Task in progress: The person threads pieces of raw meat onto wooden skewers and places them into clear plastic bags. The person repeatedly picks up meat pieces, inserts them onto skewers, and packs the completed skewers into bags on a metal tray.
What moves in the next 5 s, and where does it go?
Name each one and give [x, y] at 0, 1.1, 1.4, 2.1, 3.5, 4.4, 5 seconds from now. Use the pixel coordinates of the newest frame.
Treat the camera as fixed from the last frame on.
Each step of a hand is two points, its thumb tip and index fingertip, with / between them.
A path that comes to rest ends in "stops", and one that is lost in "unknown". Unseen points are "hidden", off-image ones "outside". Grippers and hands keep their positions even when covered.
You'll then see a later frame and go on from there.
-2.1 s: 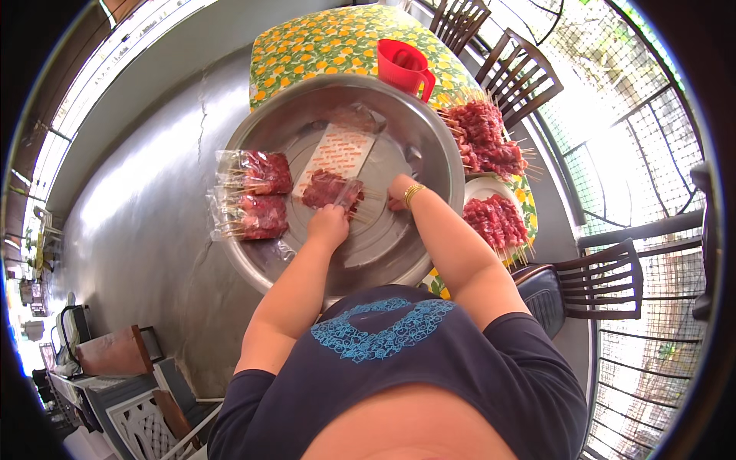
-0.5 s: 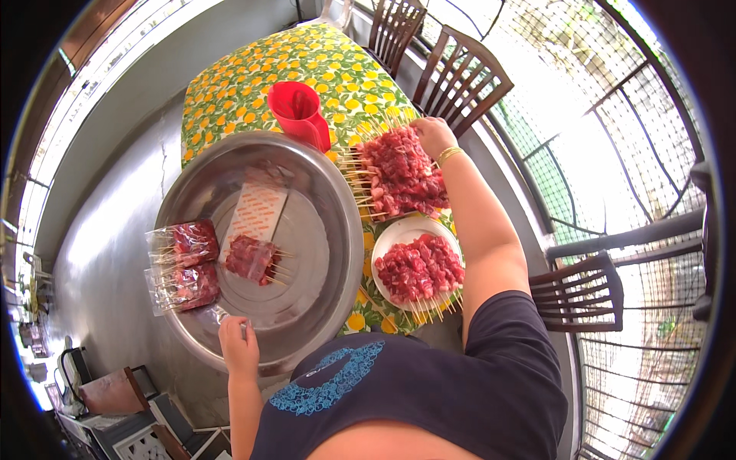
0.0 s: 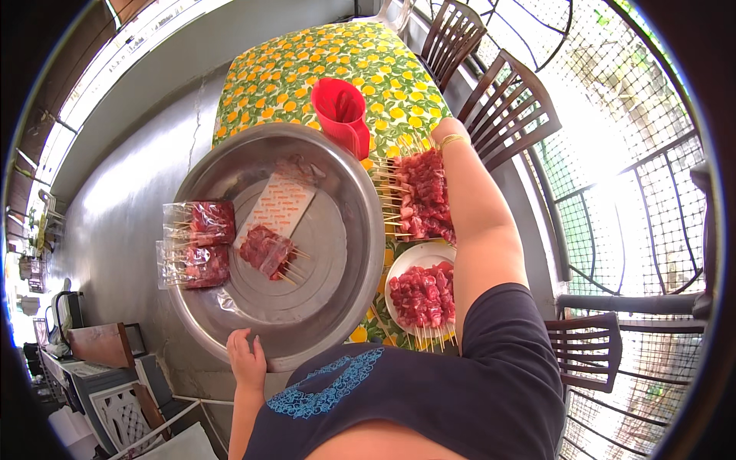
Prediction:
raw meat skewer: hidden [450, 264] [458, 259] [467, 261] [303, 256] hidden hidden
left hand: [255, 341]/[248, 332] [259, 335]/[251, 325] [261, 335]/[253, 325] [269, 281]/[263, 277] [279, 273]/[280, 269] [261, 297]/[255, 292] [248, 325]/[242, 318]
right hand: [434, 132]/[440, 131] [459, 250]/[463, 242] [460, 244]/[461, 239] [464, 253]/[467, 243] [310, 262]/[313, 262] [315, 244]/[321, 239] [303, 260]/[309, 257]

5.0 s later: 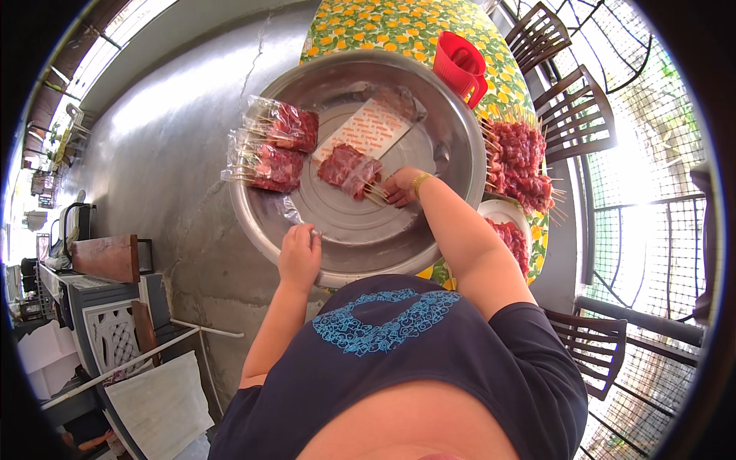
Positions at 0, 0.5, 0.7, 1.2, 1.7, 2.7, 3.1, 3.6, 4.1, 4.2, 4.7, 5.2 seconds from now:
clear bag of meat skewers: [350, 171] [350, 171] [350, 171] [350, 171] [348, 172] [387, 237] [387, 235] [381, 234] [377, 224] [379, 224] [373, 232] [357, 241]
left hand: [317, 237]/[312, 228] [318, 237]/[313, 228] [318, 236]/[313, 228] [323, 234]/[317, 226] [352, 194]/[342, 189] [366, 225]/[360, 223] [368, 223]/[363, 220] [360, 223]/[356, 218] [357, 216]/[351, 207] [353, 214]/[348, 207] [343, 221]/[342, 218] [342, 213]/[343, 211]
right hand: [380, 188]/[383, 188] [380, 193]/[384, 182] [380, 192]/[384, 182] [387, 187]/[392, 175] [377, 169]/[364, 161] [401, 219]/[405, 215] [410, 219]/[408, 216] [405, 218]/[405, 212] [402, 213]/[397, 193] [410, 208]/[401, 193] [404, 235]/[400, 231] [388, 266]/[375, 251]

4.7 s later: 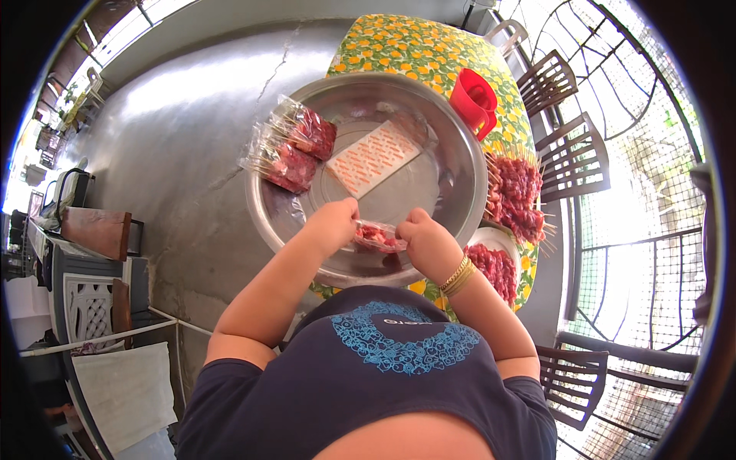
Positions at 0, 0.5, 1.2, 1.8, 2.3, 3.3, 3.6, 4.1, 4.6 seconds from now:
clear bag of meat skewers: [378, 238] [362, 245] [363, 242] [363, 242] [384, 190] [368, 231] [367, 228] [367, 228] [368, 237]
left hand: [352, 224]/[351, 222] [351, 218]/[352, 216] [345, 224]/[344, 223] [354, 251]/[372, 219] [374, 154]/[391, 153] [363, 234]/[373, 204] [361, 217]/[370, 197] [356, 212]/[366, 197] [362, 228]/[349, 225]
right hand: [408, 243]/[405, 240] [390, 270]/[380, 254] [390, 264]/[384, 260] [394, 249]/[387, 239] [392, 240]/[433, 176] [387, 222]/[387, 213] [400, 210]/[396, 202] [419, 203]/[422, 188] [401, 209]/[404, 195]

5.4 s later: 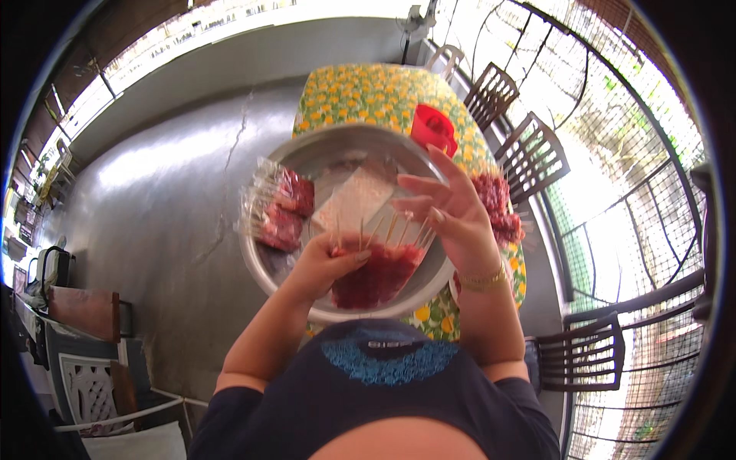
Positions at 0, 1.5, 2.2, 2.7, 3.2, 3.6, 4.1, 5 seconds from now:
clear bag of meat skewers: [375, 262] [364, 278] [310, 195] [302, 180] [304, 182] [311, 177] stops
orange-printed pack of plastic bags: [355, 198] [355, 198] [355, 198] [355, 198] [355, 198] [355, 198] [350, 213] [354, 219]
left hand: [365, 256]/[375, 240] [348, 271]/[344, 253] [315, 172]/[308, 171] [279, 155]/[274, 159] [272, 157]/[267, 158] [358, 240]/[360, 218] [350, 262]/[357, 236] [347, 264]/[358, 240]
right hand: [428, 216]/[432, 155] [367, 269]/[362, 265] [409, 270]/[408, 262] [402, 280]/[403, 269] [401, 283]/[403, 273] [401, 276]/[402, 267] [380, 201]/[388, 183] [387, 207]/[393, 205]

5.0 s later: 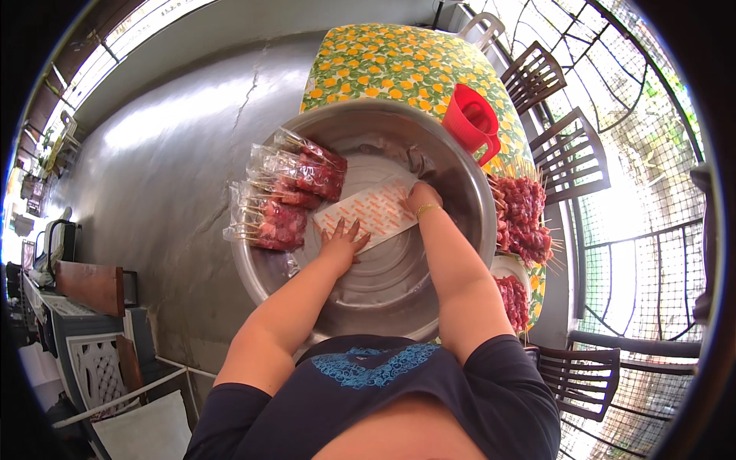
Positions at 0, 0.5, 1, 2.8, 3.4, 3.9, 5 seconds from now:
clear plastic bag: hidden hidden [421, 189] [403, 303] [386, 302] [398, 260] [409, 263]
left hand: [356, 261]/[369, 236] [357, 259]/[366, 225] [357, 262]/[364, 229] [389, 306]/[383, 302] [373, 286]/[377, 285] [368, 274]/[374, 266] [386, 265]/[381, 248]
right hand: [406, 198]/[413, 196] [405, 209]/[414, 203] [432, 180]/[437, 184] [422, 312]/[418, 310] [396, 307]/[399, 297] [423, 290]/[423, 283] [437, 274]/[435, 284]

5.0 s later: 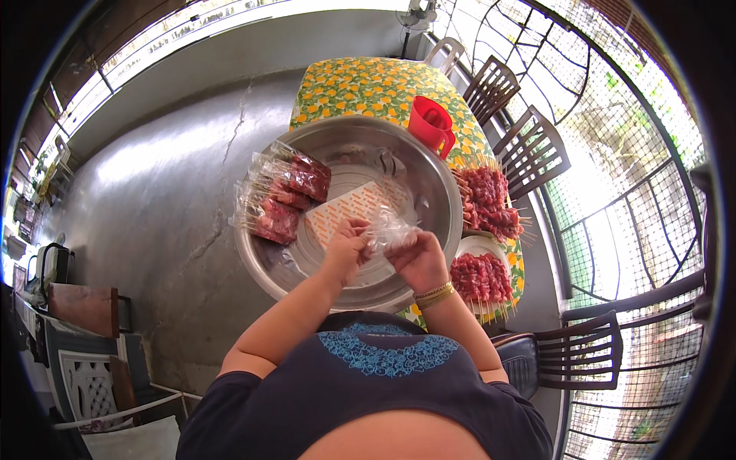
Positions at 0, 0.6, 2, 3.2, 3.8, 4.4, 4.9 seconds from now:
clear plastic bag: [388, 230] [389, 249] [388, 244] [403, 244] [407, 248] [411, 246] [387, 210]
bunch of raw meat skewers: hidden hidden hidden [478, 283] [474, 282] [464, 264] [387, 219]
left hand: [368, 236]/[364, 222] [358, 247]/[374, 233] [375, 259]/[390, 247] [381, 251]/[397, 235] [387, 257]/[401, 240] [398, 252]/[407, 235] [388, 242]/[394, 225]
right hand: [412, 235]/[412, 242] [432, 230]/[419, 227] [379, 280]/[377, 266] [470, 312]/[472, 312] [474, 309]/[471, 306] [498, 302]/[489, 297] [410, 247]/[405, 242]

